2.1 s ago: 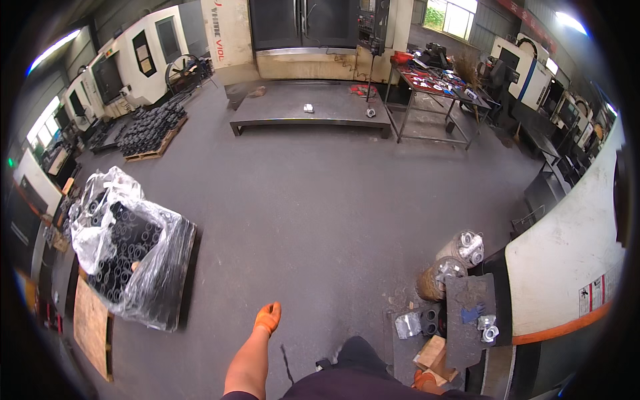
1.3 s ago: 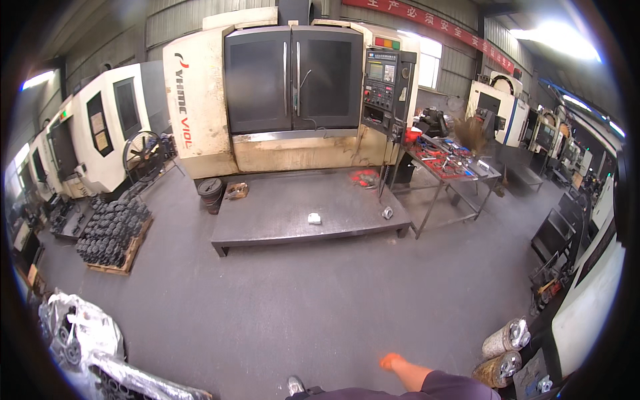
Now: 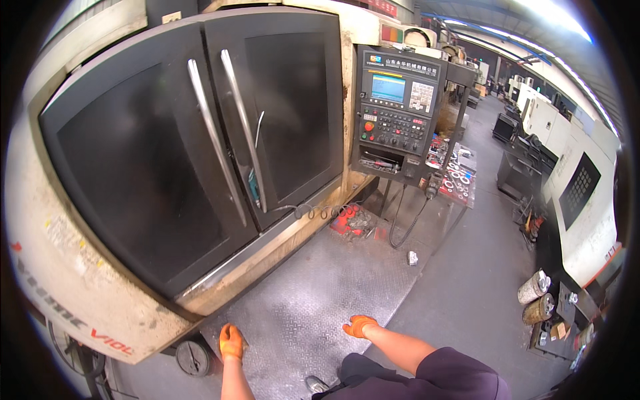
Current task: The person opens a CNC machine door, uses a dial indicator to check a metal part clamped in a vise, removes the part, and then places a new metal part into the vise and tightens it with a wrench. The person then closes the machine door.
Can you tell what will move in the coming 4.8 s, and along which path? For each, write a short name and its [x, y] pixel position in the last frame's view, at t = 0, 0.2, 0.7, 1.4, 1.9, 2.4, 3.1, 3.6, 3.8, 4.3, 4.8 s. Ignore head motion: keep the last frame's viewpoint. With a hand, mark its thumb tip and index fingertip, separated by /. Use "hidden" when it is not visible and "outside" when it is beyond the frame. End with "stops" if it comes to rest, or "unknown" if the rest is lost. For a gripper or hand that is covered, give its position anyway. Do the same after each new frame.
left dark sliding machine door: [148, 165] [148, 165] [125, 150] [110, 147] hidden hidden [180, 160] stops
right dark sliding machine door: [280, 115] [280, 115] [267, 108] [287, 110] [303, 78] [303, 94] stops
dial bore gauge: [425, 51] [425, 51] [425, 51] [425, 51] [425, 51] [399, 44] [366, 46] [228, 95] [218, 106] [215, 117] [213, 121]
left hand: [236, 329]/[233, 326] [233, 264]/[223, 260] [212, 142]/[212, 150] [179, 174]/[180, 180] [113, 249]/[111, 252] unknown
right hand: [342, 324]/[351, 318] [312, 284]/[326, 275] [232, 136]/[241, 132] [281, 116]/[290, 115] [308, 110]/[311, 111] [409, 40]/[399, 47] [371, 44]/[368, 39] [238, 96]/[237, 97] [227, 109]/[226, 108] [220, 123]/[220, 123] [214, 132]/[214, 130]

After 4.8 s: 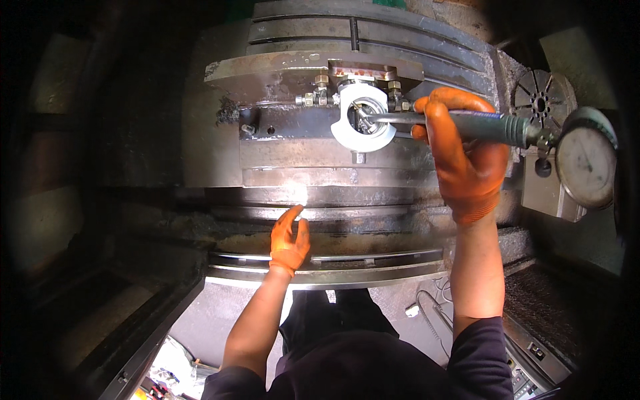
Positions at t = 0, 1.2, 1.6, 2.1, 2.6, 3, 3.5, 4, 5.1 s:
dial bore gauge: [485, 127] [472, 94] [461, 83] [458, 79] [449, 68] [447, 63] [455, 67] [454, 65] hidden
left hand: [304, 222]/[301, 210] [301, 234]/[298, 223] [292, 233]/[292, 225] [292, 233]/[292, 225] [291, 233]/[291, 225] [291, 232]/[291, 223] [292, 232]/[290, 223] [292, 233]/[291, 224] outside
right hand: [427, 116]/[436, 100] [409, 95]/[411, 90] [404, 94]/[407, 86] [402, 93]/[408, 86] [391, 85]/[398, 81] [395, 83]/[396, 81] stops

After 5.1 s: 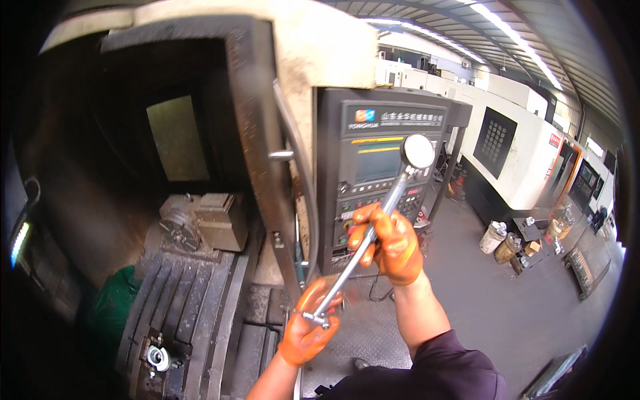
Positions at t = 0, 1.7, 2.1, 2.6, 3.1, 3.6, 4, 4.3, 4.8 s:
silver combination wrench: hidden hidden hidden hidden hidden [344, 251] [324, 362] [237, 375] [184, 347]
left hand: [332, 324]/[320, 284] outside outside outside outside outside [305, 383]/[317, 375] [269, 384]/[273, 378] [188, 385]/[187, 384]
right hand: [382, 218]/[357, 217] [315, 333]/[314, 329] [283, 364]/[287, 361] [369, 323]/[369, 321] [352, 248]/[355, 238] [356, 246]/[354, 239] [326, 342]/[322, 342] [232, 370]/[223, 363] [187, 347]/[188, 341]

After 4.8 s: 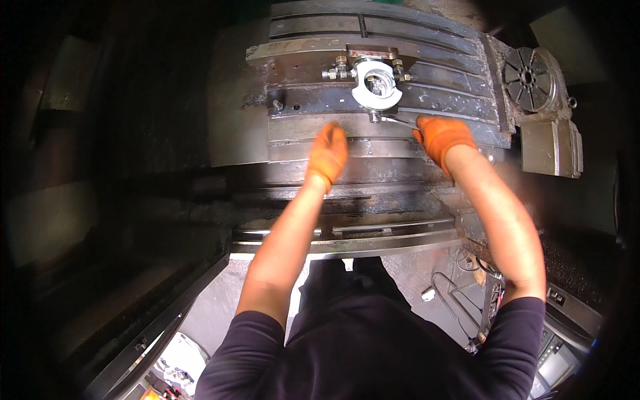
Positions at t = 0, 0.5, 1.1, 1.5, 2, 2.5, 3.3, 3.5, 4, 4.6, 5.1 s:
silver combination wrench: [412, 125] [429, 106] [426, 120] [426, 115] [429, 110] [394, 107] [437, 165] [433, 126] [409, 124] [407, 111] [407, 111]
left hand: [343, 134]/[340, 126] [327, 69]/[325, 74] [321, 69]/[327, 78] [354, 106]/[375, 111] [356, 107]/[374, 109] [357, 110]/[373, 114] [357, 147]/[363, 149] [318, 86]/[316, 85] [328, 77]/[323, 79] [322, 68]/[327, 75] [323, 68]/[328, 84]
right hand: [418, 134]/[424, 129] [406, 137]/[400, 125] [407, 124]/[417, 120] [422, 127]/[417, 122] [476, 85]/[463, 96] [364, 101]/[366, 101] [473, 175]/[468, 167] [459, 159]/[453, 152] [417, 147]/[409, 148] [394, 123]/[366, 130] [384, 123]/[364, 124]

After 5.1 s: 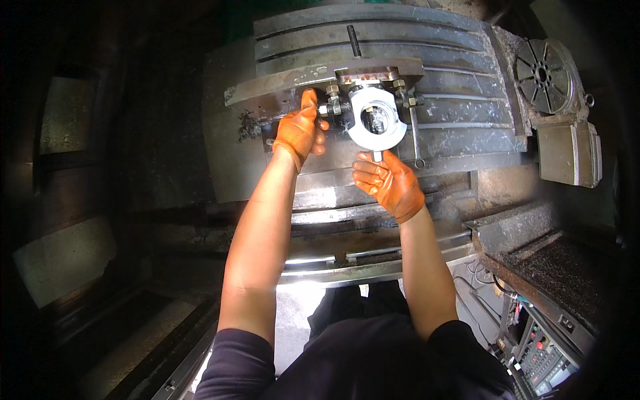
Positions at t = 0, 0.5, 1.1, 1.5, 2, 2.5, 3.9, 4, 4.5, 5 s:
machined aluminum housing: [376, 119] [376, 119] [376, 119] [376, 119] [376, 119] [376, 119] [376, 119] [376, 119] [371, 118] [386, 177]
left hand: [314, 99]/[324, 114] [309, 99]/[319, 101] [317, 110]/[322, 106] [299, 115]/[323, 120] [341, 141]/[365, 135] [345, 139]/[366, 131] [315, 101]/[323, 112] [312, 98]/[324, 110] [309, 100]/[326, 120] [323, 178]/[333, 175]
right hand: [390, 153]/[368, 156] [396, 149]/[372, 154] [398, 161]/[387, 153] [410, 161]/[398, 149] [397, 170]/[393, 151] [405, 170]/[393, 155] [439, 145]/[439, 133] [439, 146]/[440, 133] [403, 131]/[388, 122] [404, 185]/[391, 171]

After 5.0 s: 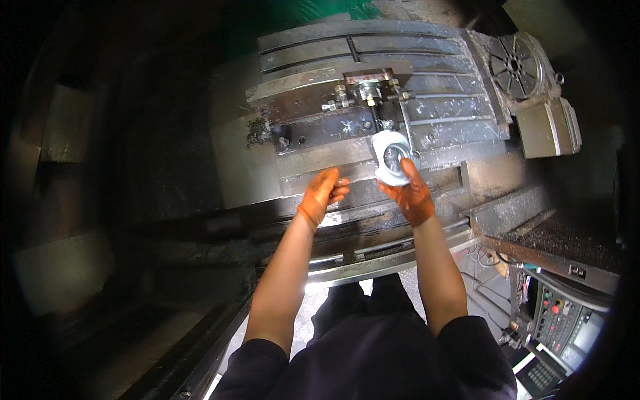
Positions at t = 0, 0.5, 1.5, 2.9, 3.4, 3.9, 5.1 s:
machined aluminum housing: [392, 157] [422, 224] [491, 390] outside outside outside outside
left hand: [333, 171]/[339, 171] [363, 234]/[363, 234] [484, 374]/[488, 371] [510, 399]/outside outside outside outside
right hand: [405, 170]/[391, 161] [429, 224]/[416, 222] [477, 399]/[482, 380] outside outside outside outside

